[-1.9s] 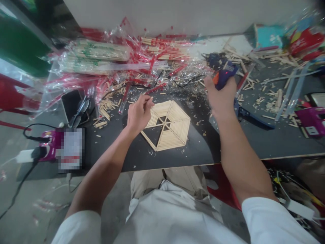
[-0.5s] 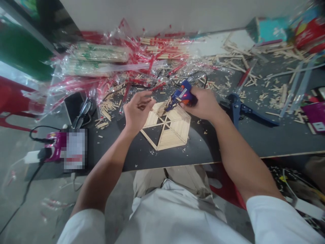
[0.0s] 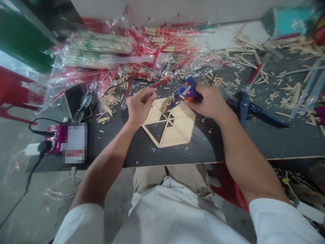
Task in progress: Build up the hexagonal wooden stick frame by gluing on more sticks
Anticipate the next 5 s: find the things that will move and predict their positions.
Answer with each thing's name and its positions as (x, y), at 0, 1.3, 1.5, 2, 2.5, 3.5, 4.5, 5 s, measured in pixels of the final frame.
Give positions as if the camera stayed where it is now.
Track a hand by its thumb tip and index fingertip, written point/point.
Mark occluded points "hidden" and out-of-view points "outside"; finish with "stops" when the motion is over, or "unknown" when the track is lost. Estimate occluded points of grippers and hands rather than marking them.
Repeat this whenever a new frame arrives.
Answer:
blue hot glue gun: (186, 90) (185, 90) (185, 91) (192, 86) (193, 87) (195, 85) (218, 80) (218, 80)
short wooden stick: (154, 94) hidden hidden hidden hidden (156, 96) (164, 105) (168, 105)
left hand: (154, 95)/(155, 91) (153, 95)/(154, 91) (153, 96)/(154, 91) (154, 95)/(155, 90) (153, 95)/(155, 90) (155, 98)/(155, 91) (167, 110)/(166, 105) (165, 105)/(165, 102)
right hand: (186, 102)/(193, 100) (186, 101)/(189, 98) (187, 101)/(190, 98) (193, 99)/(198, 95) (196, 99)/(198, 95) (199, 97)/(199, 93) (168, 110)/(169, 112) (171, 107)/(171, 105)

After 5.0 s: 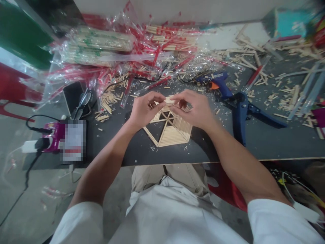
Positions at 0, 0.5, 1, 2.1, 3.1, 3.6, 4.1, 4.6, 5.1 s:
short wooden stick: (167, 104) (168, 108) (165, 112) stops
left hand: (164, 104)/(164, 101) (161, 101)/(160, 90) (158, 101)/(159, 95) (165, 111)/(163, 109) (158, 104)/(159, 105) (149, 87)/(148, 102) (151, 94)/(151, 98) (144, 85)/(144, 102) (144, 93)/(149, 96)
right hand: (170, 106)/(171, 104) (171, 110)/(171, 111) (168, 112)/(167, 114) (171, 110)/(170, 109) (176, 104)/(174, 106) (181, 95)/(184, 104) (187, 93)/(187, 99) (188, 91)/(189, 98) (185, 94)/(183, 98)

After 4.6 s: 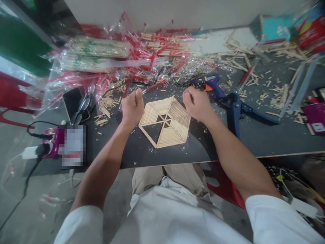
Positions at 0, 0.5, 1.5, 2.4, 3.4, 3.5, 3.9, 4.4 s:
left hand: (141, 90)/(142, 106) (142, 97)/(147, 100) (157, 117)/(154, 99) (158, 113)/(161, 94) (161, 105)/(165, 105) (163, 105)/(165, 106) (161, 100)/(162, 101) (155, 101)/(153, 102)
right hand: (183, 94)/(185, 100) (181, 97)/(179, 100) (182, 97)/(179, 96) (190, 82)/(186, 87) (175, 101)/(174, 97) (174, 102)/(173, 98) (171, 102)/(171, 100) (173, 100)/(173, 98)

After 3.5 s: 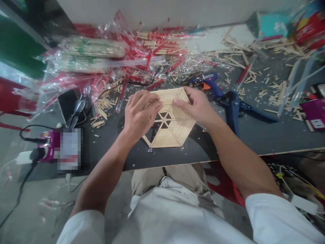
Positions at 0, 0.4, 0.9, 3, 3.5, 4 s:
hexagonal wooden stick frame: (164, 120) (162, 120) (164, 122) hidden (165, 124) (164, 127)
left hand: (160, 105)/(163, 106) (159, 100)/(159, 101) (153, 101)/(151, 102) unknown
right hand: (171, 101)/(171, 98) (169, 102)/(169, 100) (171, 99)/(170, 98) (176, 95)/(181, 100) (196, 79)/(195, 95) (189, 82)/(187, 95)

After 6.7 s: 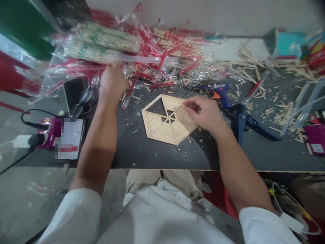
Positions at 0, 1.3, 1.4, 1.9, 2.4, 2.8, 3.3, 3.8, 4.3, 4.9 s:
hexagonal wooden stick frame: (169, 118) (169, 125) stops
short wooden stick: hidden hidden hidden (126, 75) (139, 74) (161, 104) (164, 101) stops
right hand: (184, 109)/(183, 107) (183, 110)/(181, 108) (183, 109)/(181, 108) (173, 116)/(173, 114) (177, 112)/(174, 113) (174, 113)/(173, 113) (177, 115)/(174, 117) stops

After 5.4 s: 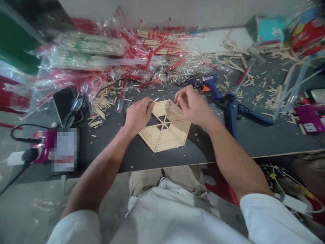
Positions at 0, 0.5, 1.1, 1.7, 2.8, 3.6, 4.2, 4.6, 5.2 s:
right hand: (177, 100)/(174, 99) (180, 96)/(177, 97) (175, 104)/(167, 100) (172, 103)/(167, 100) (171, 102)/(167, 104) (171, 99)/(167, 103) (172, 98)/(168, 102) (172, 100)/(169, 103) (173, 102)/(171, 104)

